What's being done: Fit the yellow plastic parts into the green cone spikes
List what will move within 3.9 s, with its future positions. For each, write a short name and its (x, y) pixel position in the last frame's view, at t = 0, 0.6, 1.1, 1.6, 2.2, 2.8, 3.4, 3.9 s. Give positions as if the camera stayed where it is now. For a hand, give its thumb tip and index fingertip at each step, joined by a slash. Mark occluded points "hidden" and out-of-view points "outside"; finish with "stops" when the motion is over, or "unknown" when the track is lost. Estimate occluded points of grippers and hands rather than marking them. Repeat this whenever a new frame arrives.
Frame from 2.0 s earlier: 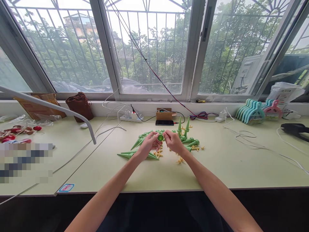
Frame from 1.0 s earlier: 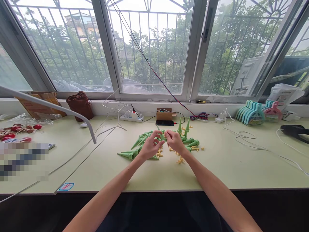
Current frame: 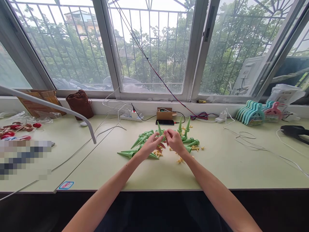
green plastic cone: (160, 132) (159, 133) (160, 134) (161, 136) (162, 136) (162, 138) (163, 142) (163, 142)

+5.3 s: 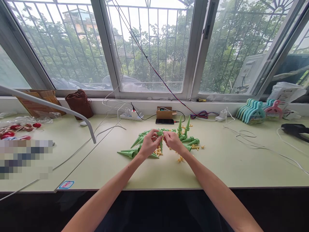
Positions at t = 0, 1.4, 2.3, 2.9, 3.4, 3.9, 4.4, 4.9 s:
green plastic cone: (161, 142) (160, 139) (160, 137) (160, 134) (162, 136) (163, 136) (161, 132) (161, 131)
left hand: (164, 137)/(161, 133) (158, 130)/(158, 146) (158, 131)/(162, 146) (158, 131)/(163, 143) (160, 132)/(162, 140) (162, 133)/(163, 138) (164, 135)/(163, 135) (166, 139)/(163, 135)

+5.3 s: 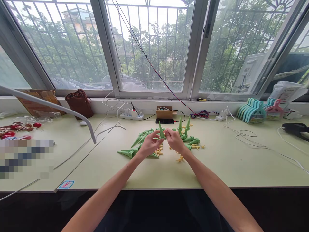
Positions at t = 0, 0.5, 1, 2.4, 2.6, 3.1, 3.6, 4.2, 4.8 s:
green plastic cone: (161, 131) (162, 133) (162, 136) (162, 140) (162, 139) (161, 134) (163, 135) (161, 132) (163, 134)
left hand: (165, 140)/(163, 134) (163, 139)/(164, 133) (162, 138)/(165, 133) (164, 138)/(163, 132) (164, 138)/(162, 130) (158, 130)/(161, 142) (160, 132)/(163, 141) (166, 139)/(164, 139) (165, 140)/(165, 137)

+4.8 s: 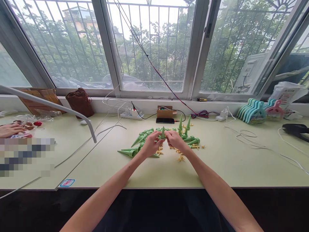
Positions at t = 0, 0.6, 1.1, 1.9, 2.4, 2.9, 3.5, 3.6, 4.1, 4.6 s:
left hand: (165, 140)/(166, 137) (167, 139)/(163, 140) (165, 137)/(158, 140) (166, 140)/(164, 140) (168, 142)/(164, 142) (164, 136)/(161, 140) (169, 142)/(164, 143) (168, 142)/(165, 142) (166, 137)/(163, 140) (167, 139)/(162, 142)

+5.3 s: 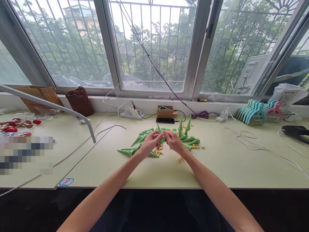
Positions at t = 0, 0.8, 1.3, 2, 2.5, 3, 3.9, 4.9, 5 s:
green plastic cone: (160, 133) (161, 132) (160, 132) (164, 144) (165, 148) (165, 148) (163, 152) stops
left hand: (164, 135)/(161, 138) (162, 133)/(163, 140) (162, 134)/(164, 140) (167, 140)/(162, 143) (166, 146)/(163, 148) (167, 145)/(160, 150) (164, 147)/(160, 150) (164, 139)/(162, 142) (164, 140)/(163, 142)
right hand: (163, 132)/(167, 139) (158, 139)/(166, 142) (158, 140)/(165, 142) (171, 127)/(171, 135) (172, 134)/(170, 135) (170, 138)/(166, 136) (169, 140)/(167, 141) (168, 131)/(167, 134) (167, 131)/(167, 134)

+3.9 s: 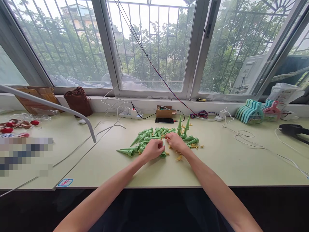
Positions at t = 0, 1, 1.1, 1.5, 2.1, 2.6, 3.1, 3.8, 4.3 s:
green plastic cone: (163, 151) (163, 151) (163, 151) (163, 151) (163, 151) (163, 150) (164, 152) (164, 150) (158, 137)
left hand: (164, 146)/(159, 150) (163, 139)/(162, 142) (163, 139)/(162, 142) (164, 139)/(163, 141) (160, 137)/(162, 139) (164, 140)/(162, 142) (167, 149)/(166, 149) (166, 150)/(167, 151) (159, 138)/(161, 137)
right hand: (168, 139)/(166, 140) (167, 131)/(167, 134) (166, 131)/(166, 134) (163, 134)/(162, 136) (163, 134)/(163, 137) (165, 131)/(166, 134) stops

